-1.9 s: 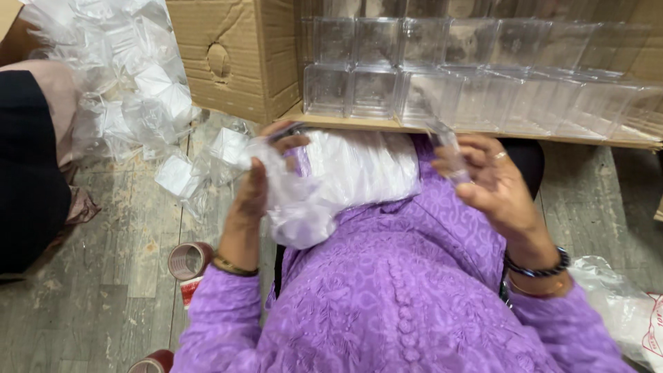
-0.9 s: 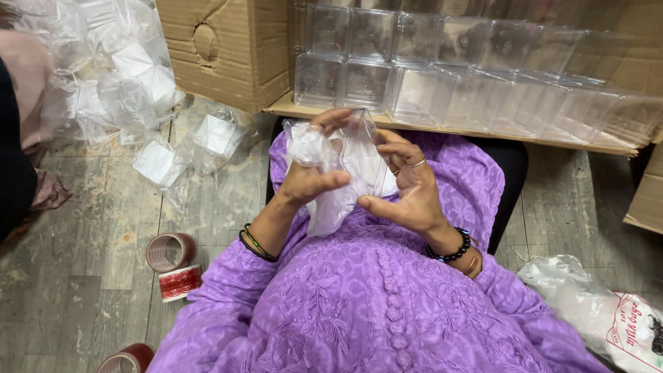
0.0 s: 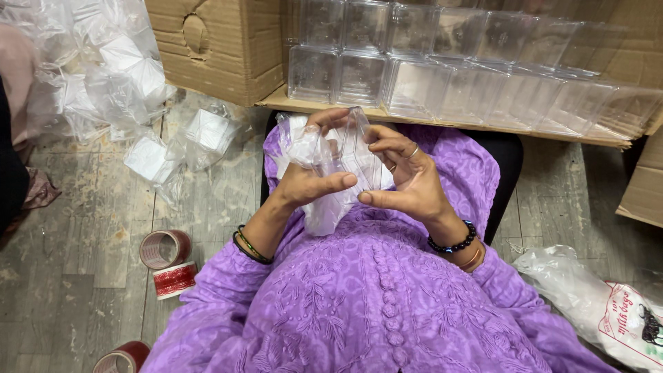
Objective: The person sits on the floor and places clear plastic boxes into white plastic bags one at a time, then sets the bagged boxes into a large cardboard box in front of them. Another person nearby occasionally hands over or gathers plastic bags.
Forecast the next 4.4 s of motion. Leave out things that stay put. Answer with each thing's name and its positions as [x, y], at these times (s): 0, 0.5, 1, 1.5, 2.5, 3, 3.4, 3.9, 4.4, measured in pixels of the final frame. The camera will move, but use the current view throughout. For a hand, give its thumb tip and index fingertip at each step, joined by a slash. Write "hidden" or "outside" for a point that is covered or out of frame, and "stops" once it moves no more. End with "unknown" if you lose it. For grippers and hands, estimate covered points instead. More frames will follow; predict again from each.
bunch of thin plastic bags: [316, 174] [315, 173] [319, 200] [305, 196] [297, 187] [298, 173] [296, 170] [292, 172] [298, 173]
clear plastic box: [345, 151] [344, 150] [334, 152] [338, 160] [337, 153] [327, 150] [334, 159] [331, 159] [339, 161]
clear plastic lid: [363, 150] [361, 149] [356, 149] [356, 155] [361, 150] [345, 143] [359, 156] [360, 161] [364, 161]
left hand: [351, 181]/[342, 112] [349, 178]/[341, 112] [346, 159]/[343, 119] [349, 183]/[334, 108] [311, 144]/[319, 106] [343, 182]/[327, 111] [334, 181]/[326, 109] [339, 197]/[332, 110] [348, 204]/[340, 116]
right hand: [365, 201]/[372, 150] [363, 196]/[369, 149] [356, 192]/[360, 141] [361, 196]/[361, 135] [357, 188]/[363, 127] [346, 160]/[361, 122] [348, 204]/[371, 123] [352, 208]/[365, 136] [352, 206]/[365, 136]

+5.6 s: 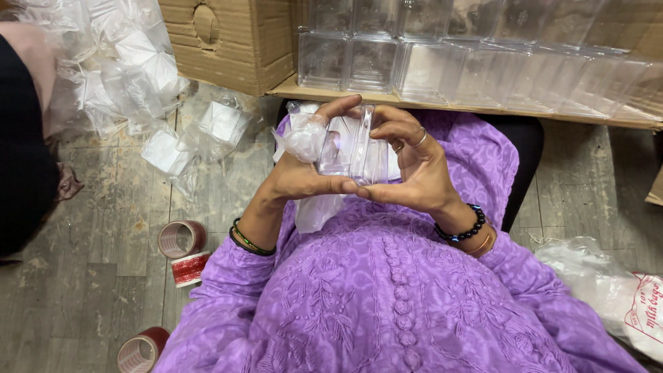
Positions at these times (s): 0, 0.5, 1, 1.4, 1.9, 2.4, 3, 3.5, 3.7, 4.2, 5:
bunch of thin plastic bags: [308, 161] [311, 152] [309, 176] [281, 141] [253, 145] [236, 129] [294, 140] [301, 146] [308, 152] [322, 153] [326, 167]
clear plastic box: [344, 147] [349, 129] [347, 135] [357, 74] [383, 71] stops
clear plastic box: hidden hidden hidden hidden outside outside [332, 68] stops
thin translucent plastic bag: hidden hidden hidden hidden hidden hidden hidden hidden [327, 146] [348, 159] [353, 155]
left hand: [355, 192]/[352, 99] [347, 151]/[330, 85] [327, 148]/[309, 116] [305, 94]/[286, 97] [265, 110]/[259, 108] [244, 89]/[243, 91] [315, 96]/[306, 88] [298, 83]/[301, 80] [321, 102]/[314, 88] [345, 119]/[333, 119] [347, 113]/[339, 135]
right hand: [367, 194]/[376, 136] [364, 179]/[365, 110] [353, 157]/[352, 107] [374, 120]/[358, 82] outside [392, 45]/outside [342, 112]/[330, 58] [347, 117]/[355, 71] [340, 129]/[340, 115] [376, 114]/[371, 113] [381, 111]/[372, 119]

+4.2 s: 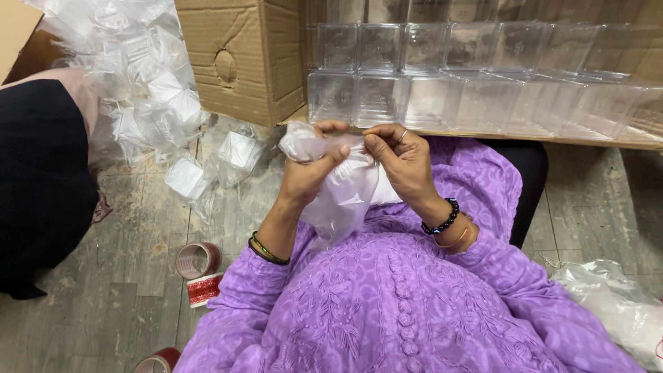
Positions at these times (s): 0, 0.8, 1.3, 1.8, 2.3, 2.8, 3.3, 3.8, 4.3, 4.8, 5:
bunch of thin plastic bags: [323, 176] [328, 188] [327, 189] [331, 189] [315, 202] [300, 144] [289, 182] [290, 239] [249, 226] [278, 192] [291, 174]
clear plastic box: [333, 97] [333, 97] [333, 97] [333, 97] [333, 97] [325, 106] [321, 153] [322, 192] [225, 157] [233, 138] [233, 138]
thin translucent plastic bag: [348, 181] [351, 178] [350, 184] [352, 184] [338, 191] [322, 115] [321, 171] [323, 197] [232, 161] [231, 147] [231, 147]
left hand: [344, 145]/[333, 145] [346, 140]/[340, 159] [346, 142]/[343, 152] [346, 143]/[346, 156] [320, 160]/[338, 167] [305, 80]/[310, 74] [298, 137]/[307, 135] [294, 174]/[305, 181] [219, 156]/[233, 168] [261, 138]/[273, 134] [293, 137]/[293, 121]
right hand: [372, 140]/[369, 139] [376, 137]/[369, 144] [373, 145]/[368, 145] [371, 134]/[371, 144] [362, 149]/[364, 157] [351, 81]/[362, 79] [350, 129]/[354, 130] [336, 150]/[329, 152] [327, 161]/[328, 154] [327, 156]/[326, 136] [330, 148]/[328, 142]

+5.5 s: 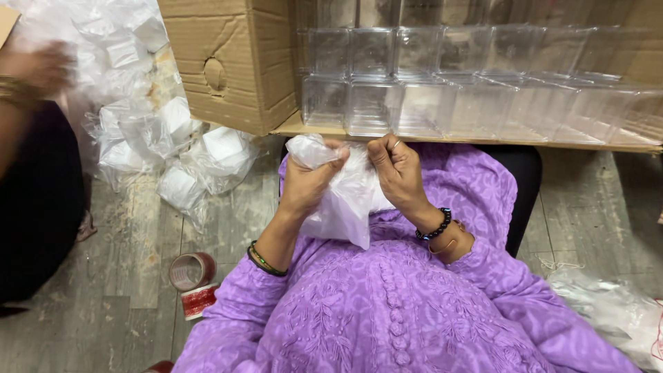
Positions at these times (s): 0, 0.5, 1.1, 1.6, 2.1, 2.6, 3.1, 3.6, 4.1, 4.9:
bunch of thin plastic bags: [329, 186] [332, 202] [320, 159] [316, 219] [273, 240] [230, 229] [299, 195] [327, 190] [339, 194] [361, 174]
clear plastic box: [371, 109] [371, 109] [363, 116] [351, 168] [262, 164] [232, 193] stops
thin translucent plastic bag: [350, 192] [357, 202] [350, 129] [346, 172] [262, 169] [231, 197] stops
thin translucent plastic bag: hidden hidden hidden hidden hidden hidden [324, 183] [349, 195] [357, 199] [405, 141]
left hand: [344, 154]/[337, 156] [344, 162]/[351, 166] [354, 101]/[357, 97] [337, 147]/[349, 148] [250, 173]/[268, 176] [225, 173]/[214, 188] [314, 150]/[310, 139] [342, 150]/[337, 159] [354, 151]/[351, 171] [391, 88]/[397, 85]
right hand: [371, 145]/[369, 156] [381, 154]/[377, 168] [396, 92]/[403, 93] [385, 140]/[385, 145] [336, 161]/[342, 160] [338, 160]/[342, 151] [342, 149]/[337, 144] [365, 150]/[361, 149] [379, 151]/[377, 154] [448, 94]/[450, 96]

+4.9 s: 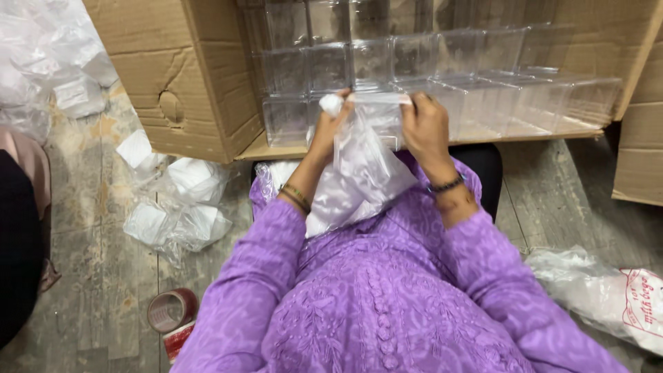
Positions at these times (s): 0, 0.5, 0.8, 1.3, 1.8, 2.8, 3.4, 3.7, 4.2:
bunch of thin plastic bags: [334, 186] [342, 201] [337, 244] [225, 275] [261, 221] [290, 232] [359, 185] [353, 189] [286, 278]
clear plastic box: [375, 124] [367, 141] [366, 201] [185, 221] [165, 216] stops
clear plastic box: hidden hidden hidden hidden hidden [423, 114] [423, 119] [410, 131] [376, 219]
thin translucent plastic bag: [371, 150] [359, 141] [361, 195] [188, 222] [165, 223] stops
thin translucent plastic bag: hidden hidden hidden hidden hidden [341, 207] [402, 153] [393, 155] [372, 216]
left hand: [352, 100]/[357, 96] [337, 128]/[342, 124] [353, 187]/[364, 177] [177, 214]/[193, 223] [241, 163]/[249, 146] [304, 168]/[318, 167] [383, 110]/[389, 109] [371, 116]/[381, 119] [329, 227]/[326, 239]
right hand: [405, 101]/[408, 102] [397, 129]/[397, 135] [376, 143]/[375, 144] [333, 169]/[336, 167] [292, 176]/[285, 149] [393, 176]/[389, 170] [450, 113]/[450, 122] [434, 120]/[433, 133] [339, 162]/[346, 159]

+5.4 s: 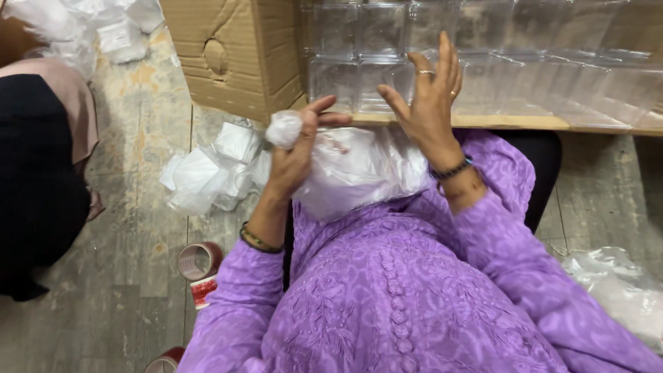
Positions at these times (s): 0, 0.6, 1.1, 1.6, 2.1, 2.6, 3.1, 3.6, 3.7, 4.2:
bunch of thin plastic bags: [316, 171] [357, 161] [363, 172] [364, 179] [362, 179] [366, 184] [353, 168] [378, 177] [377, 180] [320, 227]
clear plastic box: hidden [433, 90] [433, 90] [433, 90] [433, 90] [433, 90] [433, 90] [430, 106] [430, 112] [331, 147]
thin translucent plastic bag: hidden [387, 163] [394, 174] [389, 181] [384, 184] [387, 182] [405, 156] [421, 130] [418, 131] [328, 151]
left hand: [308, 117]/[330, 100] [384, 128]/[371, 131] [382, 134]/[380, 133] [382, 133]/[376, 137] [387, 137]/[380, 134] [386, 132]/[380, 150] [381, 96]/[387, 94] [397, 95]/[399, 100] [394, 97]/[397, 101] [286, 189]/[296, 176]
right hand: [381, 91]/[406, 56] [410, 123]/[403, 123] [414, 125]/[406, 134] [413, 135]/[408, 133] [414, 135]/[408, 139] [418, 132]/[411, 140] [466, 107]/[464, 99] [463, 96]/[461, 100] [461, 102]/[447, 96] [387, 145]/[390, 138]

